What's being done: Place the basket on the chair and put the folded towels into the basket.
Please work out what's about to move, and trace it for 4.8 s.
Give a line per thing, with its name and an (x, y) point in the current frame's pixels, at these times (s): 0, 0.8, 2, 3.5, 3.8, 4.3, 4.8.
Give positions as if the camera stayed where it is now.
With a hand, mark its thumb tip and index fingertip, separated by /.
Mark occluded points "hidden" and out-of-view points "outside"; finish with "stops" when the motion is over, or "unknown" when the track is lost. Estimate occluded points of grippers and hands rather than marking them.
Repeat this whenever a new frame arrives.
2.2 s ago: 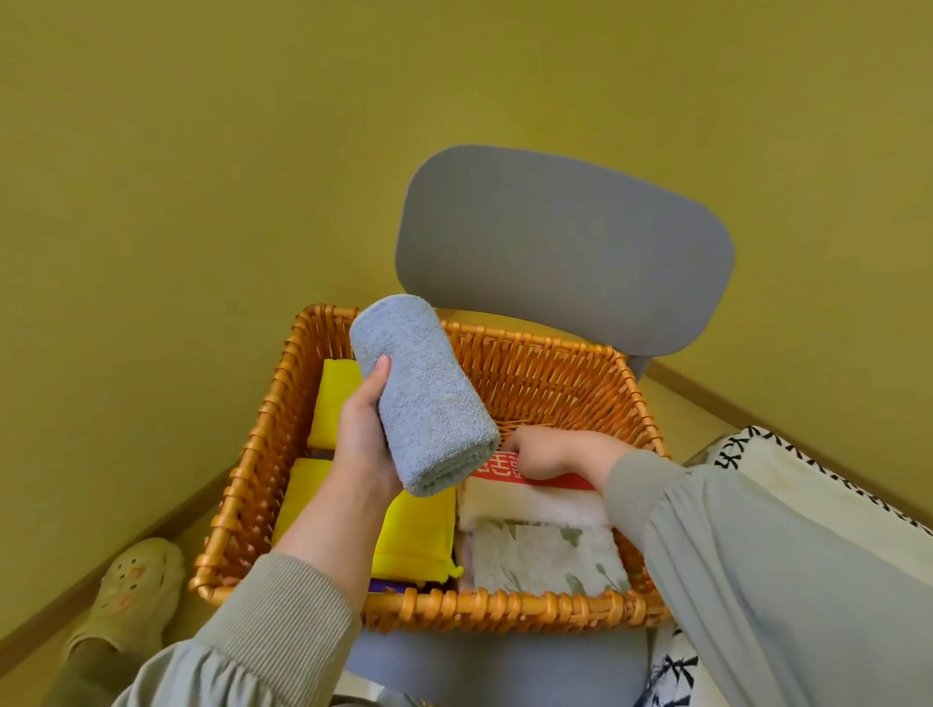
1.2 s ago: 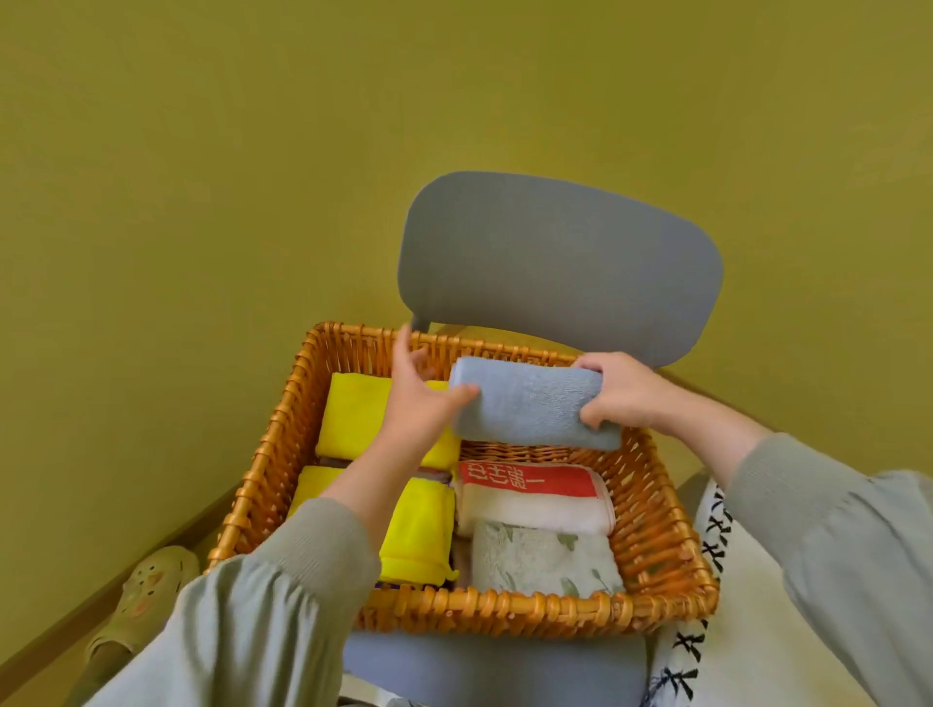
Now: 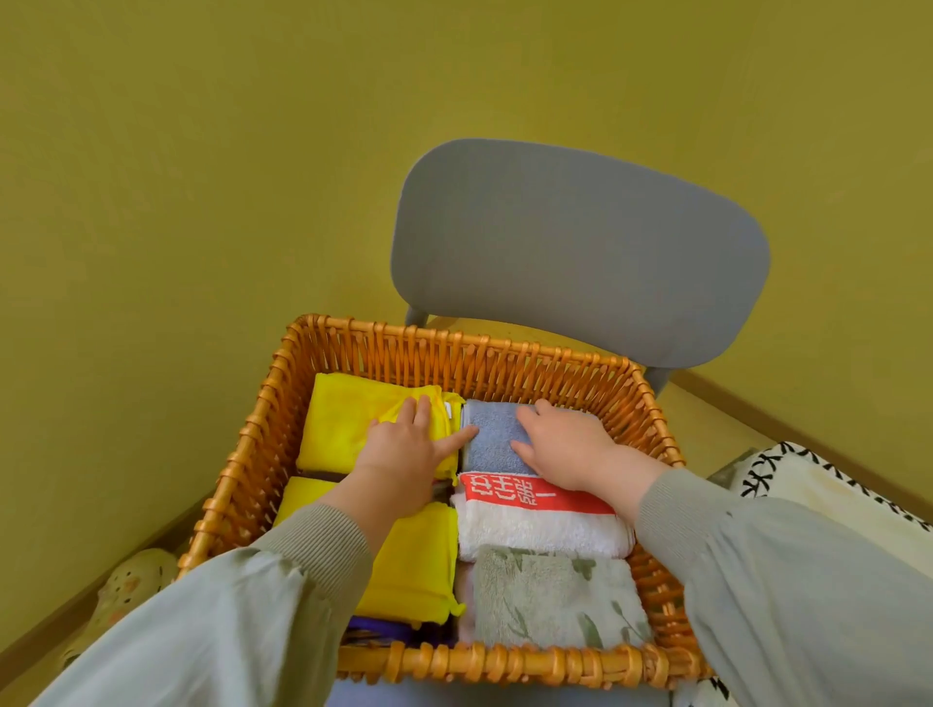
rolled blue towel: (525, 437) (525, 437) (599, 524) (326, 443) (118, 356) outside hidden
wicker basket: (455, 500) (455, 500) outside (401, 660) (113, 517) hidden hidden
left hand: (443, 477)/(479, 413) (479, 500)/(467, 460) outside (105, 568)/(121, 543) outside unknown
right hand: (509, 436)/(516, 408) (522, 456)/(537, 425) outside/(907, 624) (664, 528)/(652, 493) (436, 388)/(442, 371) outside unknown

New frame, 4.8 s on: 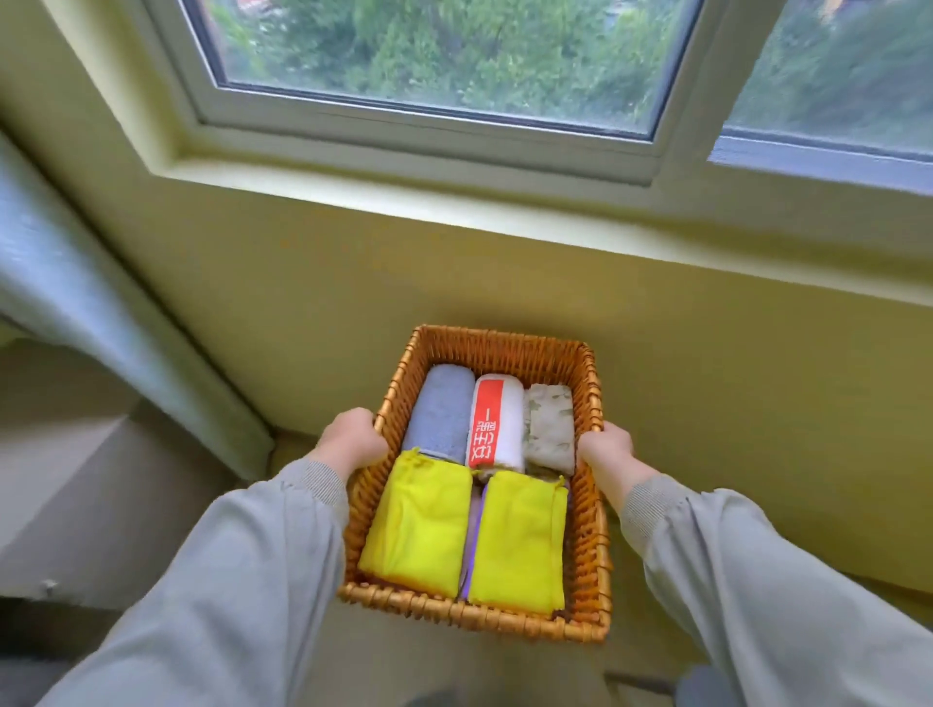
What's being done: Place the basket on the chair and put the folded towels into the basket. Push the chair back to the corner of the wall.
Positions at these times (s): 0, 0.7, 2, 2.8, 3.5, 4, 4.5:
rolled blue towel: (439, 414) (145, 388) outside outside outside hidden hidden
wicker basket: (481, 478) (179, 422) outside outside outside hidden hidden
left hand: (375, 440)/(375, 440) (65, 429)/(66, 429) outside outside (203, 335)/(235, 290) (555, 480)/(614, 430) outside
right hand: (588, 447)/(576, 437) (278, 361)/(274, 359) outside/(10, 395) outside/(6, 371) (257, 336)/(288, 322) (640, 530)/(690, 526) outside

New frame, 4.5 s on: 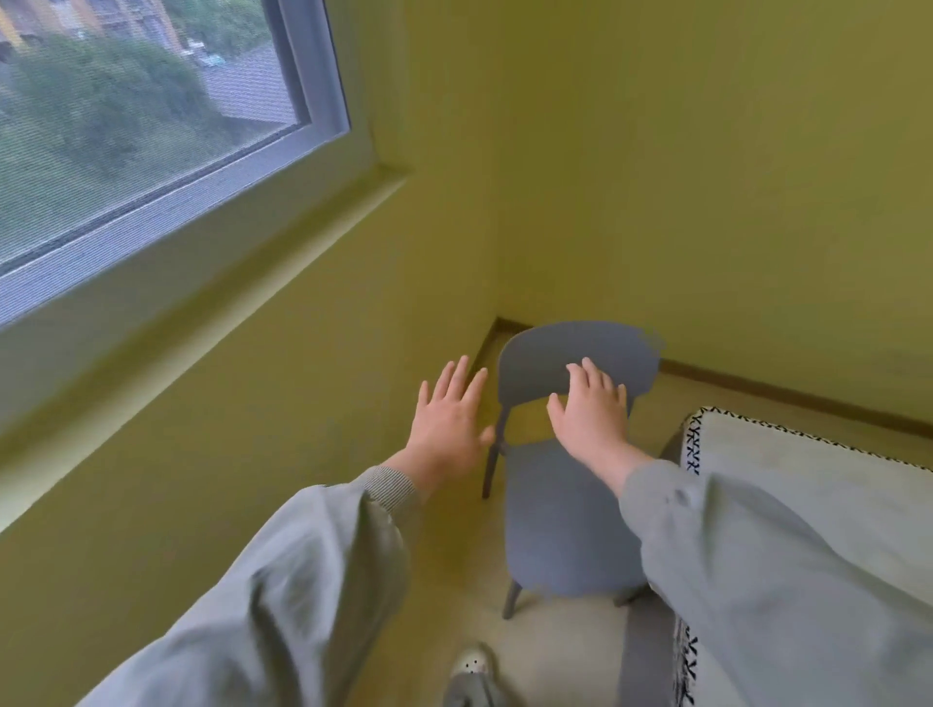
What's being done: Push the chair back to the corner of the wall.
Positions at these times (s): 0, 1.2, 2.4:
gray plastic chair: (571, 455) (557, 489) (533, 352)
left hand: (491, 420)/(480, 363) (515, 341)/(503, 353) (514, 211)/(504, 218)
right hand: (554, 392)/(571, 364) (641, 336)/(640, 335) (605, 221)/(603, 223)

